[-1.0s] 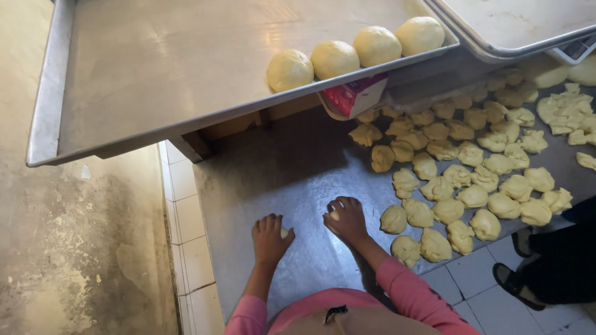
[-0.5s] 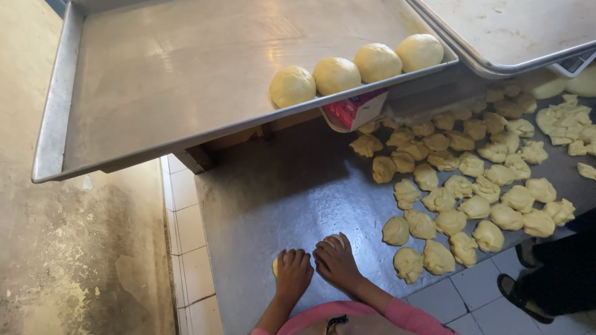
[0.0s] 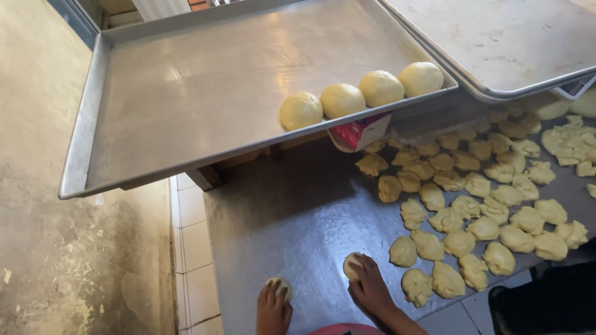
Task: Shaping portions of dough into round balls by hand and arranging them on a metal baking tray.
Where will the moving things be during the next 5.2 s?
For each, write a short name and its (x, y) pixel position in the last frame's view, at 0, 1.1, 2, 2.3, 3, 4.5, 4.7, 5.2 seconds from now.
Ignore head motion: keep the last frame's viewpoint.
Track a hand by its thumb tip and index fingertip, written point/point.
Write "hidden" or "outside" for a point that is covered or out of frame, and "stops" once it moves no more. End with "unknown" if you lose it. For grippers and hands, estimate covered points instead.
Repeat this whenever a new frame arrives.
small pale yellow dough ball: (278, 290) (287, 271) (276, 269) (288, 291) (286, 295) (285, 290) (289, 281) (278, 285)
small pale yellow dough ball: (355, 266) (332, 252) (349, 249) (343, 277) (349, 277) (352, 275) (339, 261) (353, 265)
left hand: (289, 301)/(287, 286) (306, 262)/(302, 253) (290, 267)/(285, 259) (308, 302)/(308, 292) (306, 307)/(305, 295) (304, 305)/(304, 295) (314, 276)/(312, 267) (291, 297)/(290, 282)
right hand: (350, 282)/(347, 265) (318, 255)/(319, 247) (337, 256)/(342, 245) (330, 295)/(331, 286) (340, 300)/(336, 289) (342, 299)/(339, 285) (320, 272)/(320, 263) (347, 283)/(344, 267)

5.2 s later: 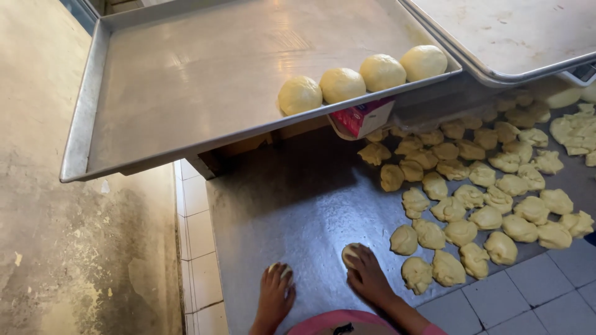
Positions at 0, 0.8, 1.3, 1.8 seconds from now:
small pale yellow dough ball: (280, 274) (285, 275) (277, 254) (293, 262)
small pale yellow dough ball: (354, 255) (353, 260) (354, 236) (339, 247)
left hand: (293, 285)/(292, 271) (297, 289)/(296, 276) (288, 254)/(280, 243) (315, 262)/(314, 255)
right hand: (348, 272)/(345, 257) (348, 277)/(344, 263) (344, 240)/(349, 226) (322, 257)/(322, 247)

